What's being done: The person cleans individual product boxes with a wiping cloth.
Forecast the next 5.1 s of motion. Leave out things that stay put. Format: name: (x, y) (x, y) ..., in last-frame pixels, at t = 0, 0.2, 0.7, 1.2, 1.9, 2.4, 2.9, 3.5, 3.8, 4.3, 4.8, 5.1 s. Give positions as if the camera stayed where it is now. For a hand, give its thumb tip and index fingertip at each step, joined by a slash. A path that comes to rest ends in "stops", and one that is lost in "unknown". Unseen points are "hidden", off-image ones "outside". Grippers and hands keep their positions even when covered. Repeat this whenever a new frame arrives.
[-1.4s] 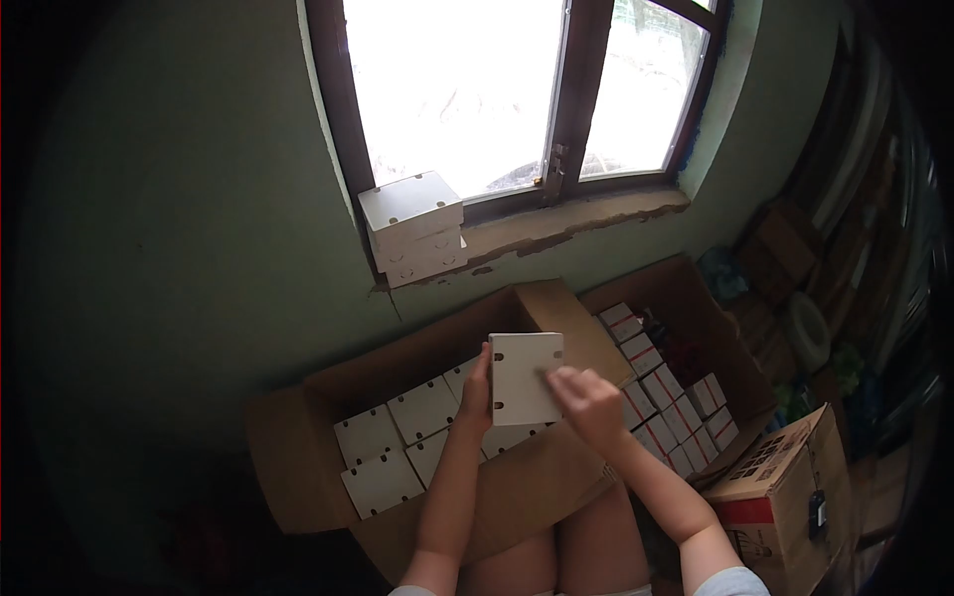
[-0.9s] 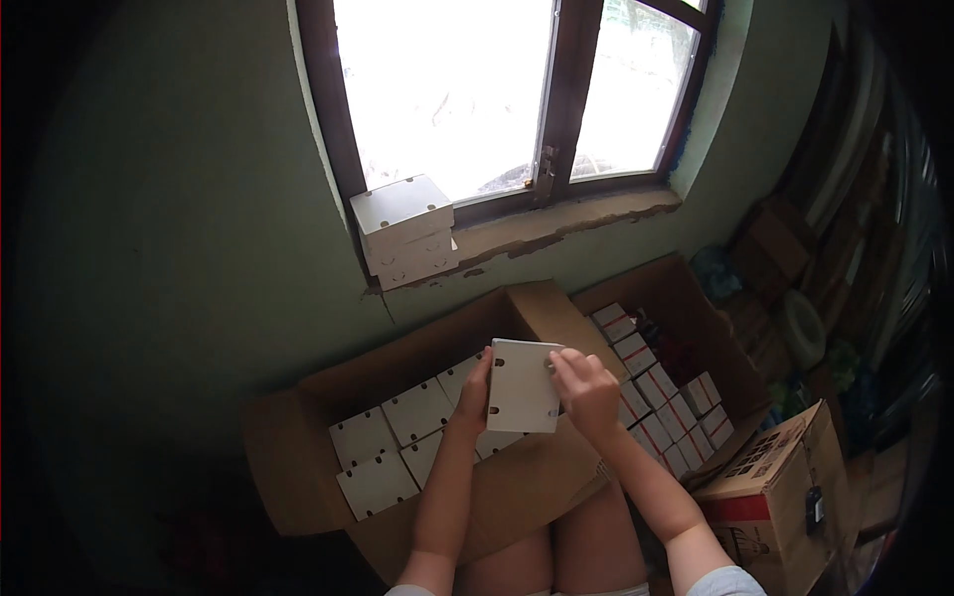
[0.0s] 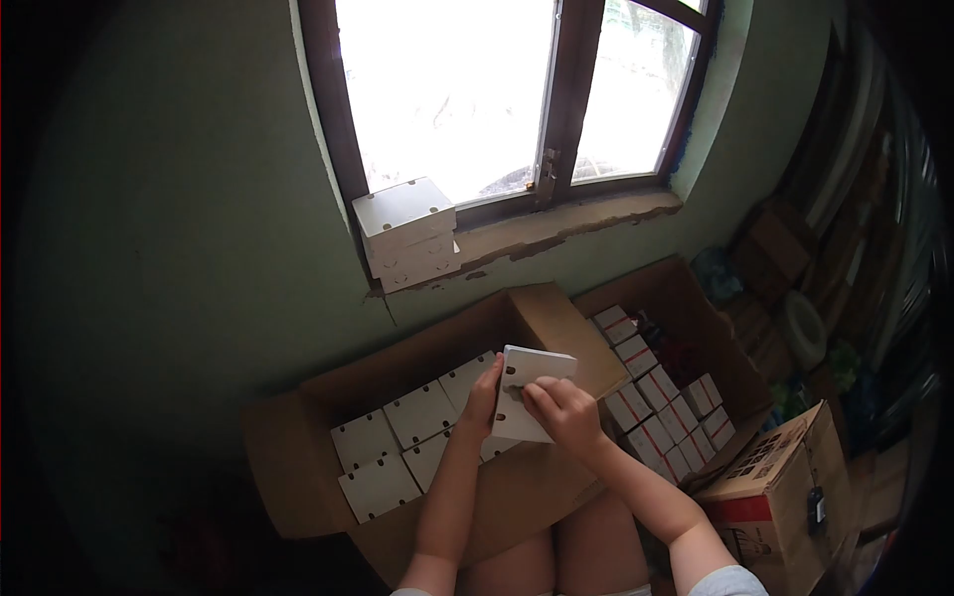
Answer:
white plastic electrical box: (534, 393) (534, 399) (534, 389) (514, 376) (529, 382) (510, 371) (503, 367) (506, 368) (554, 371) (545, 424) (582, 428) (559, 420)
small grey wiping cloth: (517, 392) (540, 358) (518, 383) (513, 401) (503, 376) (486, 398) (511, 381) (514, 383) (538, 455) (543, 491) (519, 504) (499, 454)
left hand: (498, 354)/(524, 361) (504, 356)/(528, 364) (495, 353)/(522, 358) (474, 349)/(504, 347) (482, 351)/(508, 351) (467, 346)/(494, 347) (460, 347)/(487, 342) (456, 347)/(485, 342) (526, 393)/(535, 384) (528, 487)/(503, 471) (502, 493)/(502, 496) (508, 449)/(503, 445)
right hand: (536, 392)/(539, 383) (546, 371)/(552, 365) (543, 404)/(532, 382) (539, 418)/(524, 401) (526, 401)/(513, 378) (518, 414)/(499, 392) (530, 405)/(519, 385) (516, 408)/(518, 391) (543, 415)/(545, 396) (570, 446)/(546, 437) (610, 446)/(573, 428) (591, 440)/(566, 416)

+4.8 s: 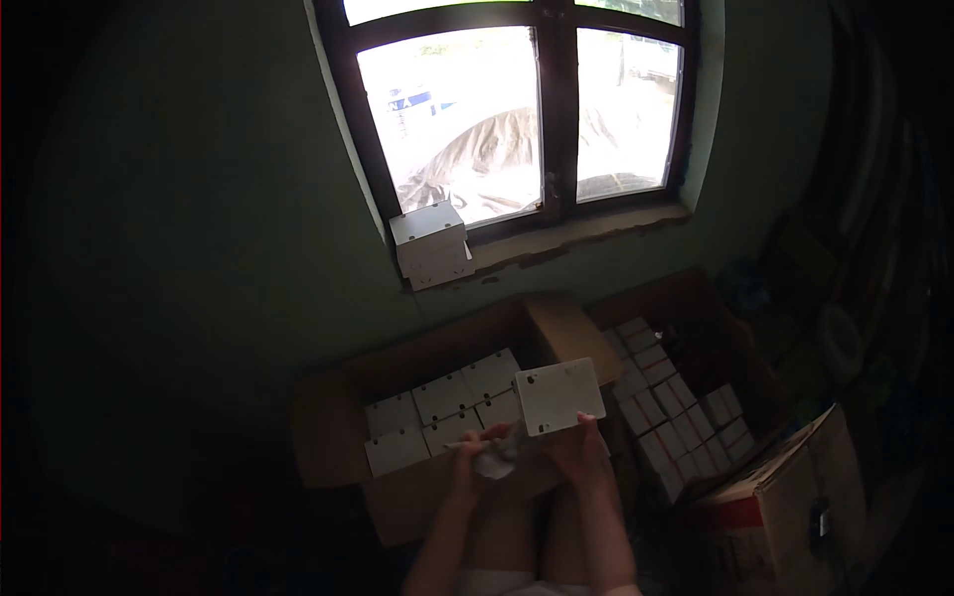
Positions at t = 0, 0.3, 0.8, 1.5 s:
white plastic electrical box: (559, 396) (541, 390) stops
small grey wiping cloth: (496, 456) (479, 403) (464, 397) (529, 416)
left hand: (482, 443)/(482, 446) (485, 398)/(484, 398) (505, 412)/(512, 401) (514, 435)/(521, 425)
right hand: (581, 414)/(553, 398) (565, 407)/(552, 390) (545, 420)/(547, 396) (549, 420)/(554, 397)

